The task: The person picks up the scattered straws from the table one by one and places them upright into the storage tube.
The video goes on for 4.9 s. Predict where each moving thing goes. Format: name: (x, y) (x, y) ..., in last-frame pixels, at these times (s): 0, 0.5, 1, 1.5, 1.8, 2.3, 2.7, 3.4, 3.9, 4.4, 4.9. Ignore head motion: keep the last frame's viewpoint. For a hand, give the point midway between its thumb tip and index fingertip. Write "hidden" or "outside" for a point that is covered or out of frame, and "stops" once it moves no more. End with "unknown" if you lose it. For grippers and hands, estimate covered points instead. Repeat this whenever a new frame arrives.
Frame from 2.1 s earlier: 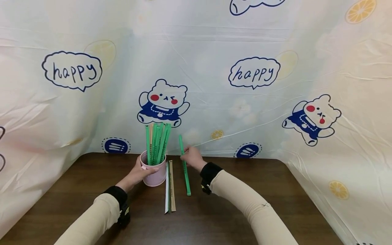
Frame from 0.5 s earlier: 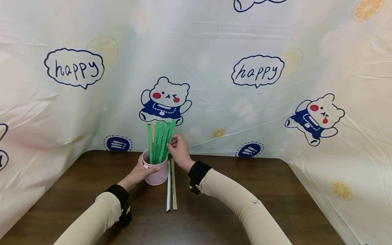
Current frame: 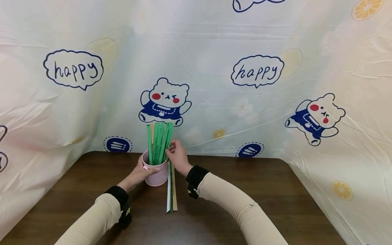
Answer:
tan wrapped straw: (174, 186) (174, 186) (174, 186) (174, 185) (173, 184) (174, 185) (177, 185) (184, 162) (182, 129) (172, 135) (168, 149)
right hand: (162, 148) (170, 161) (168, 173) (168, 175) (168, 176) (167, 178) (170, 176) (176, 152) (177, 120) (168, 127) (164, 141)

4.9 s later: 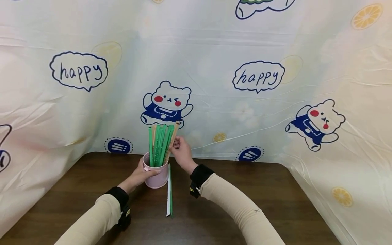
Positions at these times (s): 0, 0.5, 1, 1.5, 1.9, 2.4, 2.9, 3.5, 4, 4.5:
green wrapped straw: (171, 190) (171, 190) (171, 190) (171, 191) (173, 190) (178, 191) (186, 169) (174, 124) (167, 145) (166, 153)
right hand: (165, 144) (162, 150) (167, 172) (166, 178) (168, 180) (171, 178) (178, 153) (172, 114) (164, 134) (163, 144)

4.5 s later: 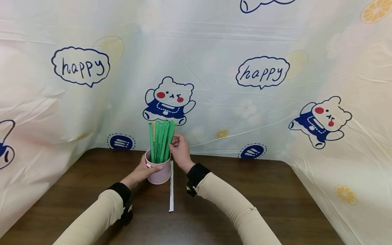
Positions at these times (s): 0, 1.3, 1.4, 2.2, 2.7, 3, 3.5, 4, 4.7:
white wrapped straw: (171, 186) (171, 186) (172, 186) (177, 188) (189, 172) (189, 142) (174, 127) (171, 144) hidden
right hand: (165, 141) (168, 171) (166, 173) (166, 177) (180, 158) (181, 131) (170, 116) (168, 133) unknown

